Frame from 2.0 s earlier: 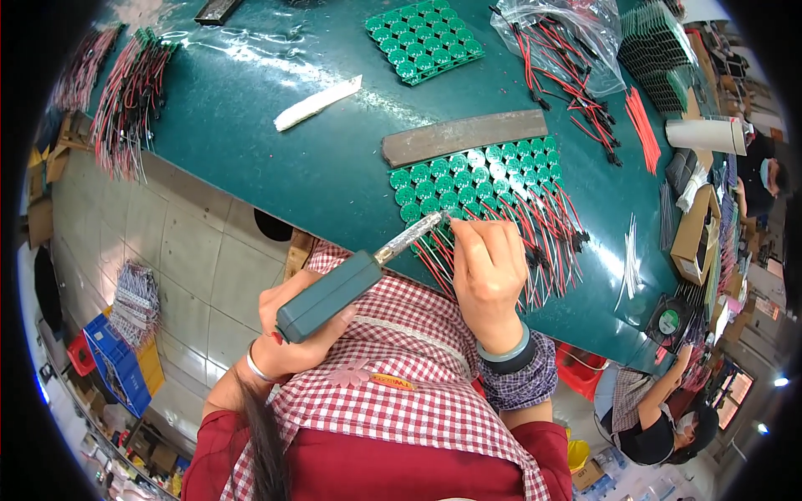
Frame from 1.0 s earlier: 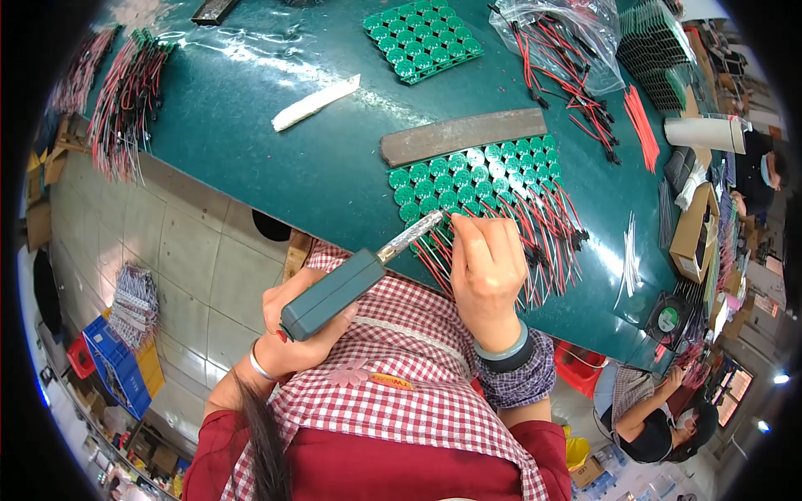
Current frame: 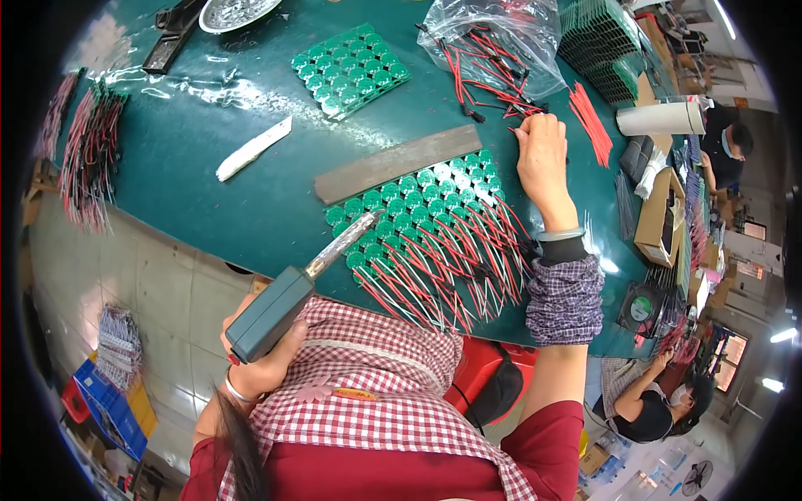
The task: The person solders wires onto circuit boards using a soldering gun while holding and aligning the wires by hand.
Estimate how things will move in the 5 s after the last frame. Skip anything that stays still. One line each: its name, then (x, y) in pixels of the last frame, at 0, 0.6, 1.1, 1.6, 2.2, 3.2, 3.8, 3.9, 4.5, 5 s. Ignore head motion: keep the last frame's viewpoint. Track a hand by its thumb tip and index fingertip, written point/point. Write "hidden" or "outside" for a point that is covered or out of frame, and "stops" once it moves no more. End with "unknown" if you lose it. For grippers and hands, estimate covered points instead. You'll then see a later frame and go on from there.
dark green soldering gun: (287, 296) (287, 306) (292, 319) (290, 326) (293, 321) hidden (213, 261) (233, 277) (281, 323) (288, 320)
red and black connector wire: (516, 128) (385, 251) (381, 252) (381, 252) (385, 250) hidden hidden hidden hidden hidden
red and black connector wire: hidden hidden hidden hidden hidden (502, 221) (533, 170) (493, 211) (367, 257) (369, 253)
left hand: (299, 326)/(291, 306) (295, 337)/(287, 312) (299, 345)/(286, 318) (299, 347)/(285, 326) (300, 345)/(286, 319) (80, 317)/(54, 270) (238, 309)/(221, 259) (257, 321)/(243, 281) (287, 348)/(281, 327) (290, 347)/(283, 328)
right hand: (519, 130)/(525, 128) (401, 261)/(393, 249) (393, 262)/(388, 252) (392, 264)/(390, 252) (395, 259)/(392, 248) (483, 205)/(484, 196) (525, 161)/(523, 155) (482, 199)/(477, 188) (378, 268)/(372, 256) (379, 262)/(375, 255)

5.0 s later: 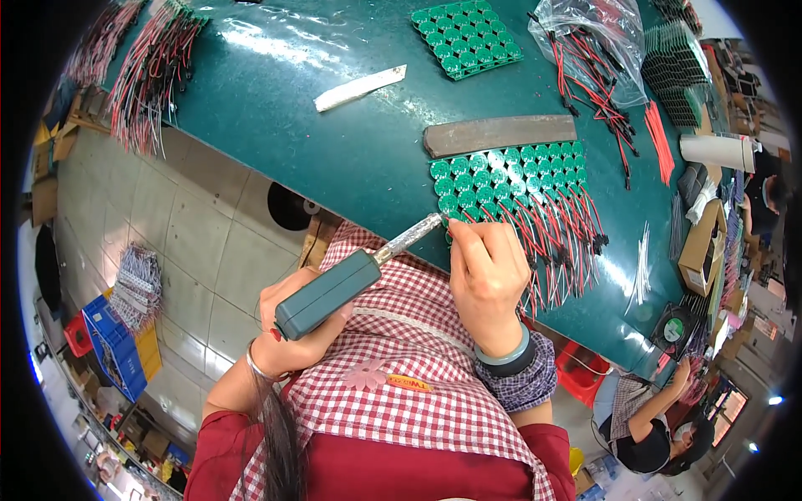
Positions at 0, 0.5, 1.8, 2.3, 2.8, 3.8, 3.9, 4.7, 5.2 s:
dark green soldering gun: (347, 281) (343, 284) (318, 236) (349, 231) (388, 222) (438, 188) (455, 180) (500, 209) (491, 207)
small bunch of white wires: hidden hidden (639, 261) (637, 261) (654, 259) (624, 220) (607, 206) (570, 197) (569, 197)
left hand: (343, 310)/(340, 287) (341, 308)/(337, 287) (329, 266)/(327, 233) (359, 266)/(361, 232) (398, 263)/(401, 222) (447, 247)/(445, 186) (463, 238)/(458, 178) (489, 233)/(494, 208) (487, 234)/(492, 211)
right hand: (457, 234)/(457, 225) (458, 234)/(460, 224) (630, 268)/(644, 258) (633, 259)/(639, 256) (658, 262)/(659, 256) (629, 239)/(631, 231) (613, 223)/(617, 208) (568, 224)/(579, 196) (568, 222)/(579, 196)

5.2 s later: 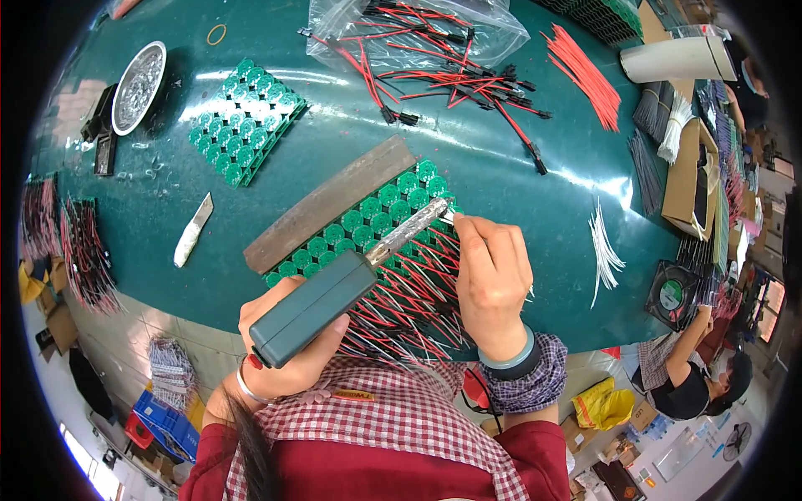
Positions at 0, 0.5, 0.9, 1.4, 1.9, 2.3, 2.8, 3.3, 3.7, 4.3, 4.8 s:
dark green soldering gun: (336, 292) (329, 293) (333, 299) (339, 301) (316, 301) (317, 307) (324, 311) (307, 314) (303, 313) (324, 309) (324, 312)
small bunch of white wires: (454, 219) (453, 226) (440, 230) (440, 229) (439, 228) (424, 239) (425, 240) (422, 239) (421, 248) (423, 238) (422, 239)
left hand: (341, 319)/(335, 299) (336, 322)/(326, 297) (334, 324)/(326, 301) (335, 327)/(327, 311) (326, 328)/(319, 306) (323, 334)/(314, 311) (323, 336)/(313, 316) (316, 336)/(307, 321) (313, 340)/(304, 319) (324, 335)/(315, 314) (324, 335)/(313, 319)
right hand: (465, 245)/(463, 216) (468, 247)/(466, 220) (455, 254)/(450, 228) unknown

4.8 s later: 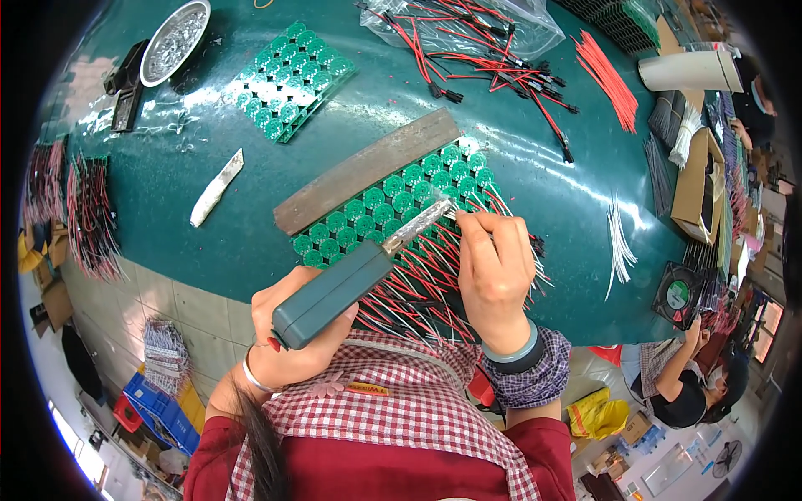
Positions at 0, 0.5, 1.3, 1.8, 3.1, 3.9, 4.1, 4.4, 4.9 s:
dark green soldering gun: (352, 281) (343, 278) (334, 288) (340, 291) (324, 302) (321, 302) (327, 300) (320, 302) (310, 298)
small bunch of white wires: (456, 214) (456, 215) (443, 225) (442, 224) (426, 232) stops
left hand: (350, 306)/(341, 287) (346, 307)/(340, 282) (334, 315)/(327, 289) (335, 319)/(327, 299) (324, 325)/(314, 303) (322, 327)/(312, 305) (324, 324)/(317, 303) (322, 327)/(316, 306) (319, 329)/(314, 307)
right hand: (469, 235)/(466, 212) (469, 234)/(466, 213) (456, 241)/(453, 220) (455, 240)/(452, 220) (442, 253)/(436, 229) stops

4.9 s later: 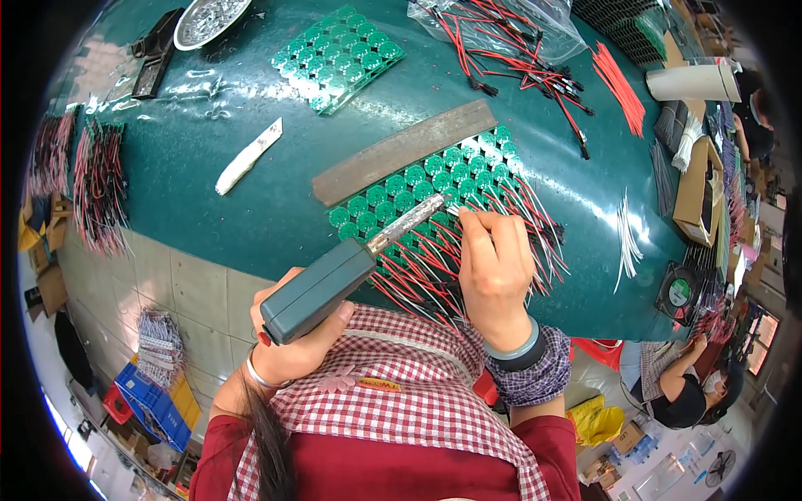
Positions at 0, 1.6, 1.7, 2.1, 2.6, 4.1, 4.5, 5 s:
dark green soldering gun: (338, 277) (329, 287) (329, 287) (320, 290) (325, 296) (313, 303) stops
small bunch of white wires: (459, 212) hidden (443, 223) (427, 232) (425, 230) (410, 238) stops
left hand: (345, 310)/(342, 286) (334, 315)/(332, 295) (335, 316)/(332, 294) (326, 318)/(322, 294) (326, 319)/(319, 301) (315, 328)/(309, 303) stops

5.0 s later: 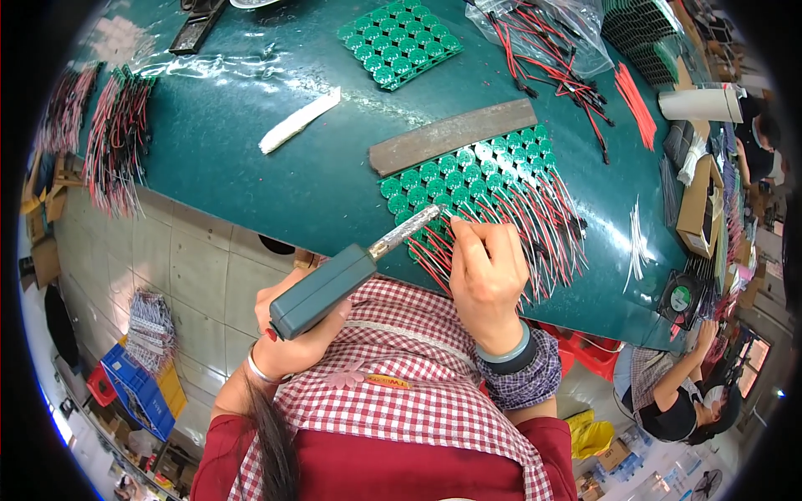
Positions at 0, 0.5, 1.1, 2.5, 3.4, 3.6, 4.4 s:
dark green soldering gun: (341, 278) (336, 278) (330, 275) (317, 279) (293, 242) (279, 244) (307, 285)
single white wire: hidden hidden hidden hidden (625, 191) (625, 169) (418, 233)
left hand: (342, 305)/(341, 280) (340, 308)/(338, 285) (336, 308)/(333, 286) (327, 312)/(325, 291) (312, 277)/(306, 246) (300, 277)/(293, 249) (320, 313)/(311, 294)

